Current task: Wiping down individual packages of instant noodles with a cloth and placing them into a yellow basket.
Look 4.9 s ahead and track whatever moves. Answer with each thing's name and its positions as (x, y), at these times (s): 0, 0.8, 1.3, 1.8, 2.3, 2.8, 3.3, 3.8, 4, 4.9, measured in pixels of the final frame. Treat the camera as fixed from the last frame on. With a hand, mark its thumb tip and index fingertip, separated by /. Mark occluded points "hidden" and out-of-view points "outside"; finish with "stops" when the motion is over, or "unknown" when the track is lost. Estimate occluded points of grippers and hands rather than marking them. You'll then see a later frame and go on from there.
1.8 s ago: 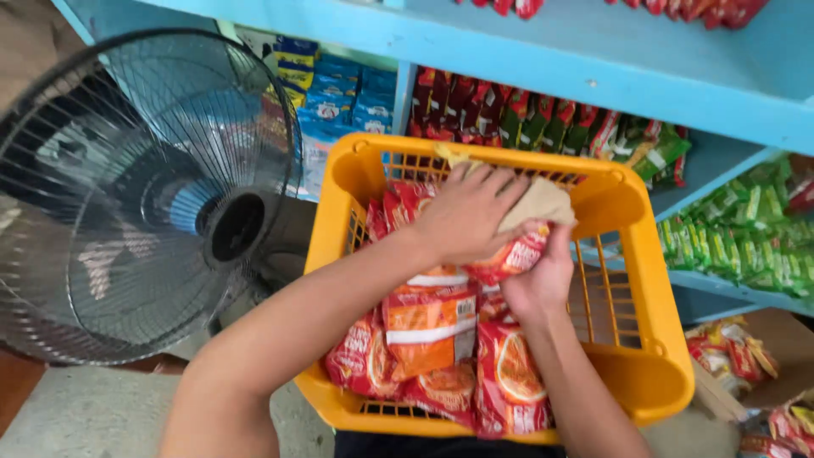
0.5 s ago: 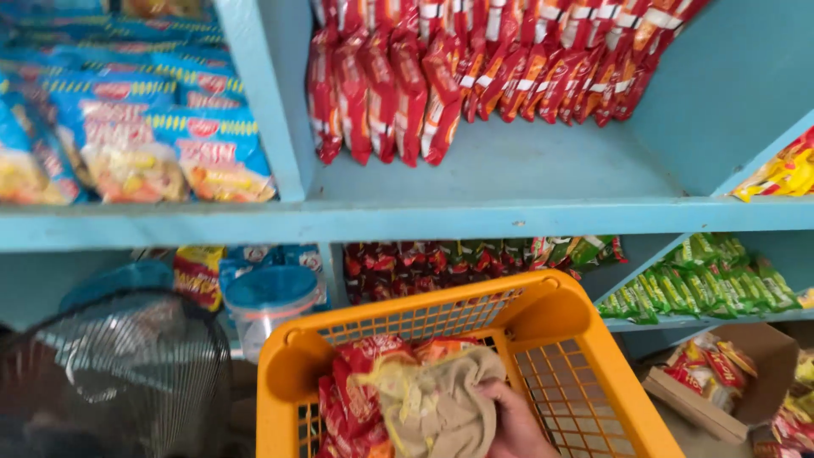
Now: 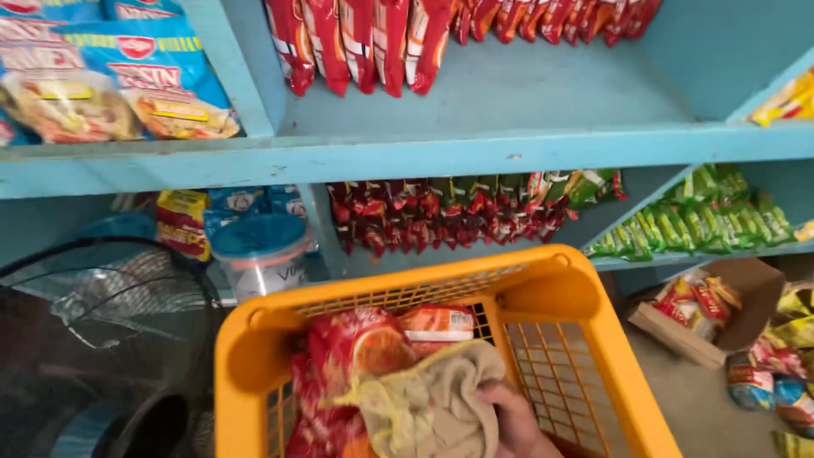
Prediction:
beige cloth with yellow trim: (427, 407) (475, 304) (519, 254) (514, 178) (465, 172) (502, 194) (466, 178) (524, 191) (497, 187) (500, 163)
red Pancit Canton noodle packet: hidden (487, 354) (510, 307) (500, 207) (489, 221) (496, 177) (500, 213) (493, 183) (512, 222) (519, 206)
right hand: (482, 400)/(455, 386) (504, 301)/(485, 286) (564, 255)/(532, 262) (549, 162)/(512, 180) (531, 157)/(492, 179) (545, 163)/(517, 175) (528, 161)/(502, 172) (534, 185)/(516, 178) (528, 173)/(514, 183) (530, 171)/(507, 186)

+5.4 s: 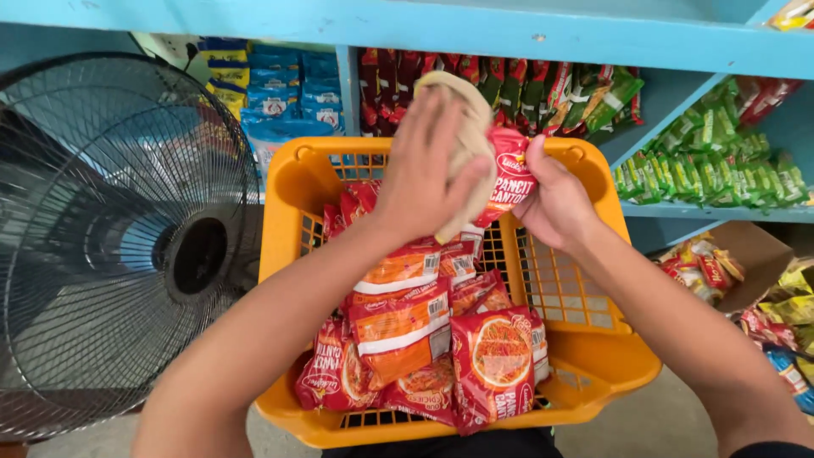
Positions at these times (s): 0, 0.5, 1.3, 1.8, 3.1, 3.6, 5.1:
beige cloth with yellow trim: (463, 146) (416, 138) (484, 131) (422, 138) (463, 171) (464, 194) (438, 172)
red Pancit Canton noodle packet: (501, 176) (472, 173) (521, 162) (481, 173) (491, 202) (495, 217) (491, 190)
left hand: (483, 155)/(463, 98) (418, 104)/(402, 98) (495, 165)/(483, 102) (429, 118)/(417, 108) (474, 159)/(458, 127) (480, 186)/(466, 155) (453, 188)/(449, 162)
right hand: (538, 134)/(494, 142) (490, 176)/(481, 198) (541, 141)/(500, 135) (530, 140)/(483, 145) (513, 155)/(502, 190) (507, 168)/(516, 205) (518, 149)/(532, 180)

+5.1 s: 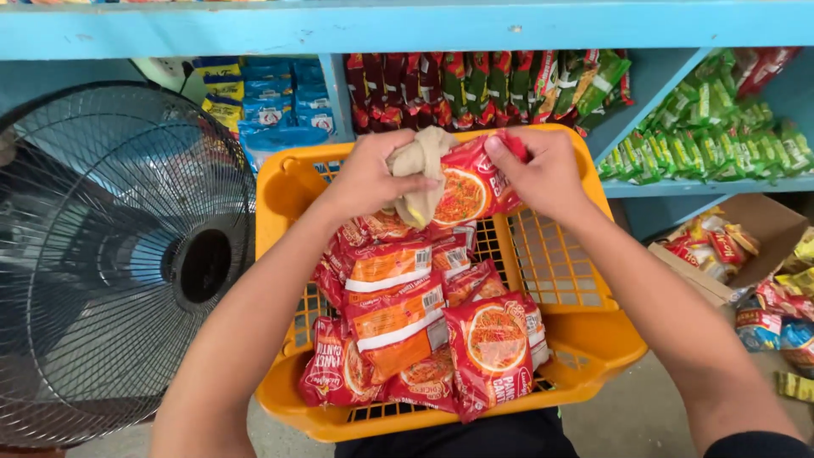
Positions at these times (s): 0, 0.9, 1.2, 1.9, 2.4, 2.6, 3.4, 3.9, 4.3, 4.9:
beige cloth with yellow trim: (420, 172) (444, 176) (427, 170) (442, 158) (442, 167) (445, 170) (441, 167) (447, 168) (429, 172) (429, 163)
red Pancit Canton noodle packet: (471, 184) (483, 189) (500, 166) (457, 213) (453, 206) (464, 204) (474, 197) (477, 198) (487, 177) (471, 194)
left hand: (435, 186)/(429, 161) (449, 194)/(456, 159) (426, 188)/(436, 158) (442, 186)/(453, 143) (445, 194)/(447, 161) (450, 200)/(451, 160) (445, 200)/(448, 154) (450, 201)/(453, 151) (426, 200)/(433, 158) (435, 188)/(437, 151)
right hand: (492, 144)/(508, 171) (492, 153)/(498, 166) (544, 107)/(540, 124) (453, 197)/(464, 179) (462, 181)/(474, 172) (463, 178)/(474, 173) (475, 169)/(502, 137) (467, 171)/(482, 117) (493, 145)/(516, 111) (469, 179)/(475, 166)

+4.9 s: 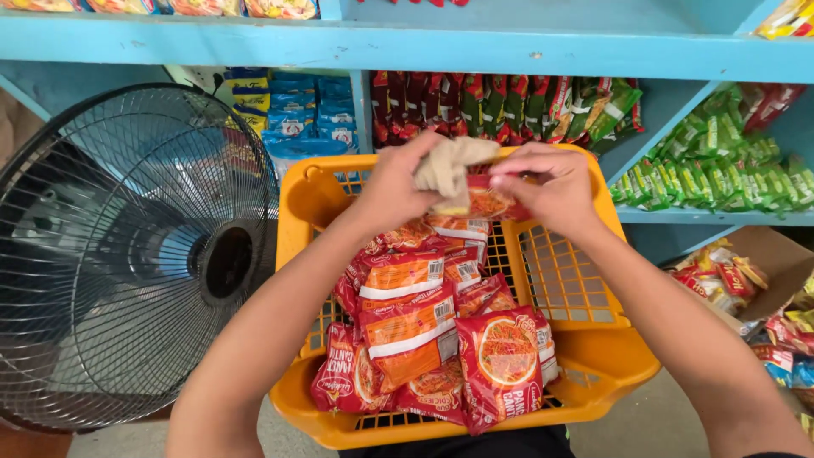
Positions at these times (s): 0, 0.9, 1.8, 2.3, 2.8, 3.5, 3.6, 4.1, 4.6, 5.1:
beige cloth with yellow trim: (450, 168) (458, 173) (445, 174) (448, 176) (458, 181) (458, 181) (460, 178) (458, 181) (457, 193) (422, 138)
red Pancit Canton noodle packet: (488, 200) (486, 206) (488, 203) (500, 205) (485, 203) (488, 211) (487, 215) (486, 216) (516, 195) (489, 166)
left hand: (454, 193)/(459, 157) (457, 199)/(466, 163) (445, 195)/(453, 160) (445, 200)/(455, 165) (456, 201)/(468, 170) (471, 207)/(467, 169) (474, 207)/(468, 167) (468, 206)/(467, 167) (458, 220)/(464, 176) (434, 157)/(432, 127)
right hand: (488, 185)/(494, 174) (487, 184)/(500, 158) (489, 184)/(502, 156) (508, 169)/(525, 143) (473, 206)/(487, 198) (475, 199)/(483, 196) (480, 192)/(486, 192) (478, 189)/(488, 191) (528, 149)/(532, 156) (528, 136)/(533, 132)

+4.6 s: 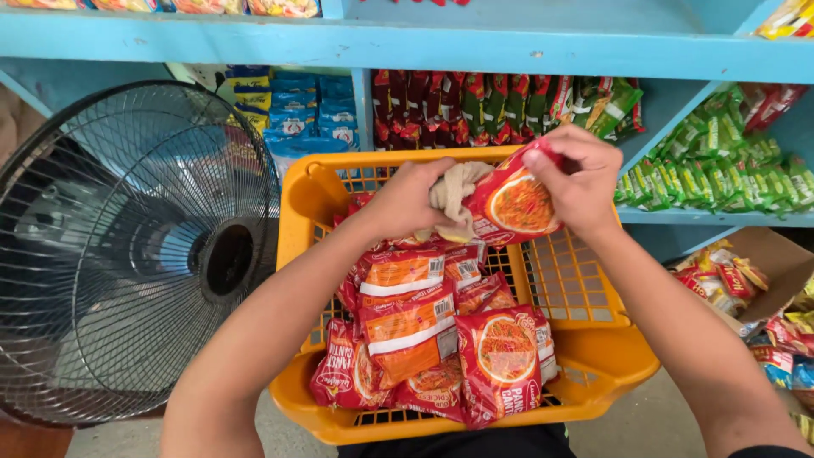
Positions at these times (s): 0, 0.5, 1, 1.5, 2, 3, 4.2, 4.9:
beige cloth with yellow trim: (455, 196) (422, 141) (432, 158) (463, 182) (469, 184) (451, 193) (447, 167) (445, 161)
red Pancit Canton noodle packet: (514, 198) (487, 169) (494, 182) (499, 205) (501, 212) (510, 201) (477, 202) (476, 207)
left hand: (456, 222)/(463, 179) (434, 160)/(432, 131) (436, 177)/(440, 138) (470, 201)/(477, 165) (473, 207)/(480, 169) (463, 225)/(462, 180) (453, 200)/(461, 155) (458, 189)/(456, 150)
right hand: (525, 153)/(530, 160) (526, 140)/(530, 136) (516, 147)/(517, 154) (505, 166)/(509, 174) (491, 183)/(506, 193) (508, 162)/(513, 159) (483, 202)/(483, 183) (506, 176)/(500, 163)

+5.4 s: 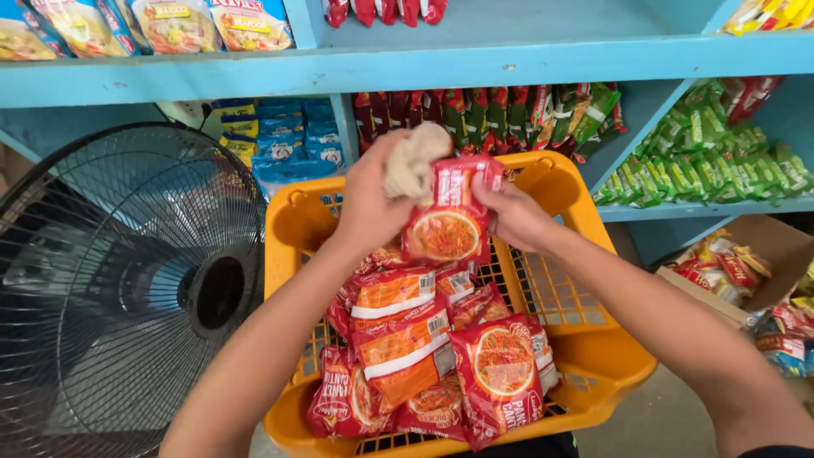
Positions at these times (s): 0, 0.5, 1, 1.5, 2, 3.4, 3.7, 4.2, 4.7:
beige cloth with yellow trim: (415, 163) (489, 217) (456, 186) (480, 193) (445, 185) (425, 197) (440, 211) (435, 204) (426, 201)
red Pancit Canton noodle packet: (450, 214) (484, 155) (499, 177) (497, 143) (487, 196) (473, 209) (478, 230) (478, 225) (475, 213)
left hand: (429, 190)/(417, 138) (478, 270)/(515, 215) (464, 202)/(448, 136) (474, 262)/(507, 192) (449, 178)/(434, 128) (432, 209)/(431, 172) (449, 225)/(450, 184) (443, 215)/(444, 177) (436, 215)/(437, 173)
right hand: (477, 174)/(456, 179) (533, 142)/(502, 154) (509, 148)/(484, 156) (532, 141)/(498, 153) (487, 162)/(483, 204) (494, 186)/(496, 194) (470, 208)/(475, 216) (478, 200)/(480, 209) (486, 186)/(486, 195)

